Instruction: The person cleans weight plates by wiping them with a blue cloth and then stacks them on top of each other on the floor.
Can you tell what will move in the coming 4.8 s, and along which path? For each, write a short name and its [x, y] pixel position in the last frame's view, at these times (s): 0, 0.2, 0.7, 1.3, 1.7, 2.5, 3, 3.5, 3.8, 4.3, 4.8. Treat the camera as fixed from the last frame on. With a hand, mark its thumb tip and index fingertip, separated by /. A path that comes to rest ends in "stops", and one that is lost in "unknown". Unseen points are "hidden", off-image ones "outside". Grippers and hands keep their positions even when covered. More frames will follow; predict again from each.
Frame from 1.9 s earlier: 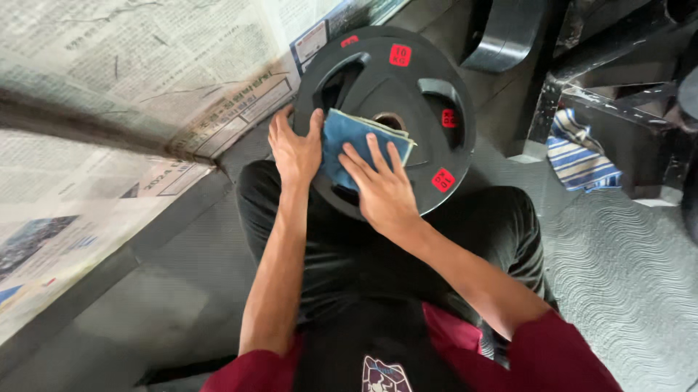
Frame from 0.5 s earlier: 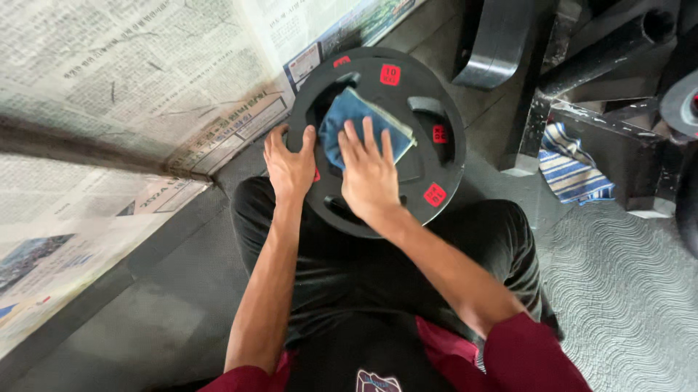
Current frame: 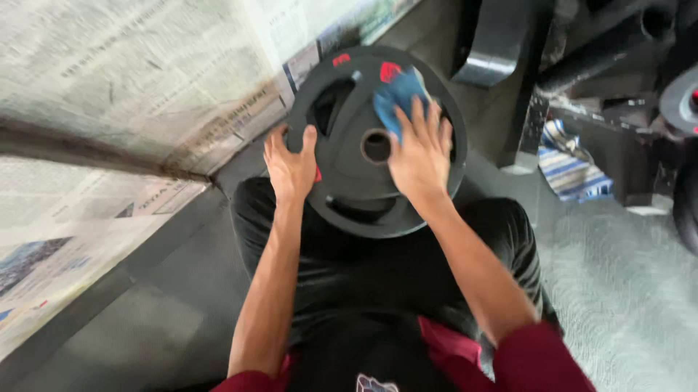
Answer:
blue cloth: [401, 100] [430, 151] [385, 89] [350, 154] [397, 172] [436, 154] [424, 124] [359, 126] [371, 202] [409, 202] [370, 212]
right hand: [393, 136]/[398, 110] [420, 188]/[422, 158] [381, 132]/[378, 99] [349, 192]/[332, 160] [391, 215]/[376, 180] [436, 191]/[424, 164] [426, 161]/[412, 130] [344, 171]/[339, 133] [380, 249]/[359, 212] [416, 236]/[401, 208] [378, 248]/[359, 218]

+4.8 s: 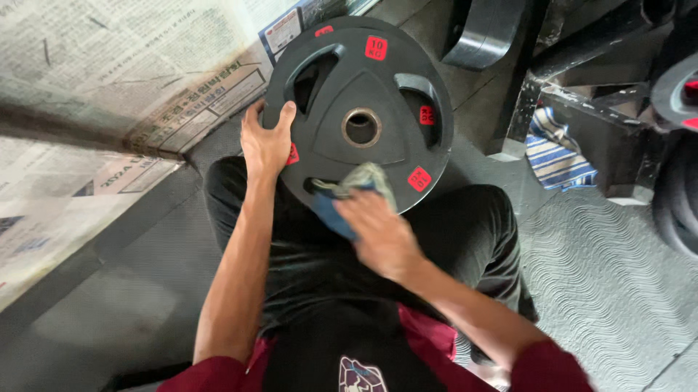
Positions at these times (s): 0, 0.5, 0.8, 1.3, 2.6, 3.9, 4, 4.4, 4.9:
blue cloth: [349, 198] [347, 202] [429, 166] [409, 99] [431, 99] [299, 68] [301, 71] [297, 146] [293, 161]
left hand: [293, 105]/[265, 104] [291, 103]/[265, 103] [293, 101]/[265, 101] [295, 102]/[266, 101] [297, 103]/[270, 101] [258, 106]/[258, 93] [258, 103]/[265, 94] [259, 115]/[255, 100] [255, 137]/[251, 122]
right hand: [356, 236]/[336, 204] [345, 224]/[333, 198] [431, 199]/[431, 174] [401, 138]/[411, 103] [422, 141]/[437, 109] [280, 103]/[294, 72] [274, 110]/[293, 76] [273, 209]/[281, 153] [300, 184]/[305, 144]

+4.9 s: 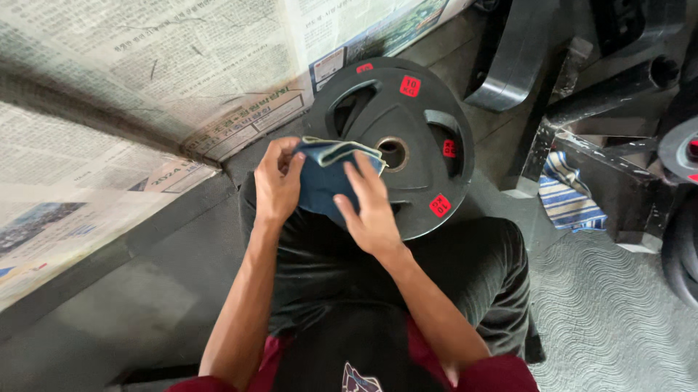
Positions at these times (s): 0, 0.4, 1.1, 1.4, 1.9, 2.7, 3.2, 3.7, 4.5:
blue cloth: [333, 176] [341, 174] [351, 197] [355, 184] [366, 195] [379, 193] [372, 188] [371, 182] [371, 174]
left hand: [301, 152]/[299, 139] [318, 150]/[305, 133] [351, 179]/[355, 168] [345, 170]/[344, 149] [371, 181]/[372, 167] [374, 194]/[369, 183] [356, 189]/[351, 183] [341, 188]/[337, 179] [325, 172]/[332, 173]
right hand: [337, 197]/[347, 163] [398, 179]/[407, 165] [359, 174]/[362, 160] [363, 186]/[370, 170] [371, 183]/[383, 156] [378, 182]/[389, 172] [381, 182]/[391, 167] [394, 178]/[405, 162] [402, 171]/[416, 163]

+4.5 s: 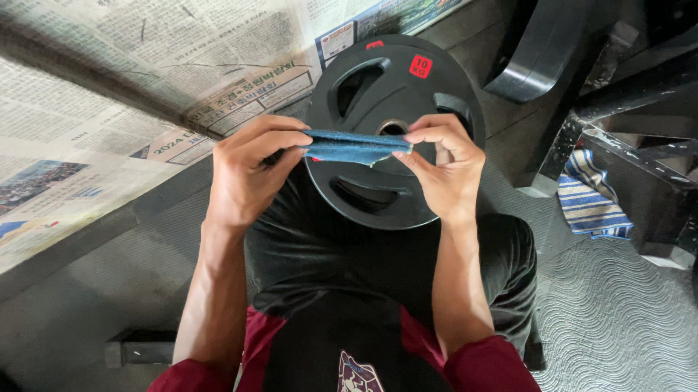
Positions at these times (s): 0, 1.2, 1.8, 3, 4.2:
blue cloth: [356, 147] [372, 127] [374, 144] [381, 61] [338, 89]
left hand: [304, 140]/[310, 141] [330, 112]/[336, 102] [366, 168]/[367, 137] [376, 61]/[388, 28] [328, 80]/[329, 61]
right hand: [393, 148]/[407, 139] [413, 129]/[428, 127] [419, 169]/[423, 146] [470, 133]/[490, 122] [481, 136]/[491, 126]

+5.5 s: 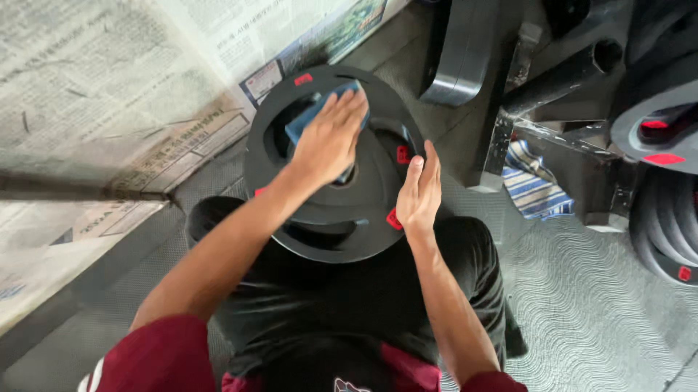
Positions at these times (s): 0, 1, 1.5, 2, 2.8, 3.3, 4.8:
blue cloth: [325, 122] [357, 221] [287, 234] [264, 230] [257, 165] [252, 213] [509, 366]
black 10 kg weight plate: [337, 169] [334, 168] [334, 168] [334, 168] [336, 169] [332, 181] outside
left hand: [360, 124]/[368, 102] [392, 238]/[411, 226] [312, 248]/[318, 223] [275, 236]/[276, 207] [285, 168]/[277, 143] [259, 213]/[236, 190] [549, 375]/[524, 352]
right hand: [420, 158]/[426, 144] [457, 163]/[438, 149] [456, 162]/[437, 150] [452, 161]/[433, 149] [414, 155]/[424, 152] [400, 185]/[408, 186] outside

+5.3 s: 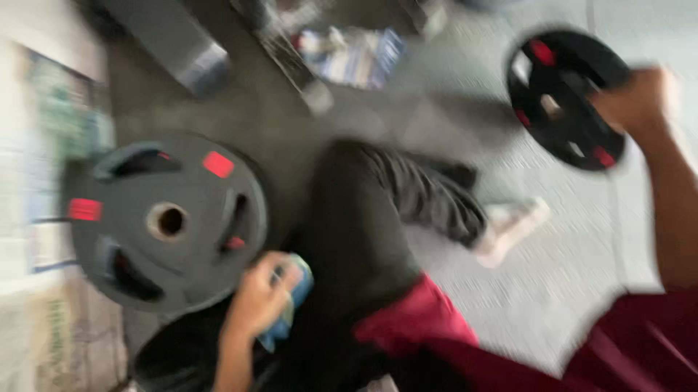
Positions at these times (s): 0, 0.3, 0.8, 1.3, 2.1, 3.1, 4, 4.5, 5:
blue cloth: [286, 299] [280, 293] [273, 297] [277, 301] [190, 248] [196, 164] [231, 147] [176, 193] [158, 271]
black 10 kg weight plate: [567, 100] [586, 109] [609, 119] [482, 229] [482, 229] [482, 229] [482, 229] [482, 229] hidden
black 10 kg weight plate: [167, 222] [167, 222] [167, 222] [167, 222] [221, 165] [153, 250] [213, 238] [219, 238] [222, 239]
left hand: [296, 262]/[296, 264] [282, 263]/[286, 268] [281, 258]/[276, 262] [272, 266]/[274, 277] [171, 210]/[130, 215] [86, 300]/[71, 299] [137, 277]/[120, 272] [128, 285]/[120, 270] [128, 294]/[121, 278]

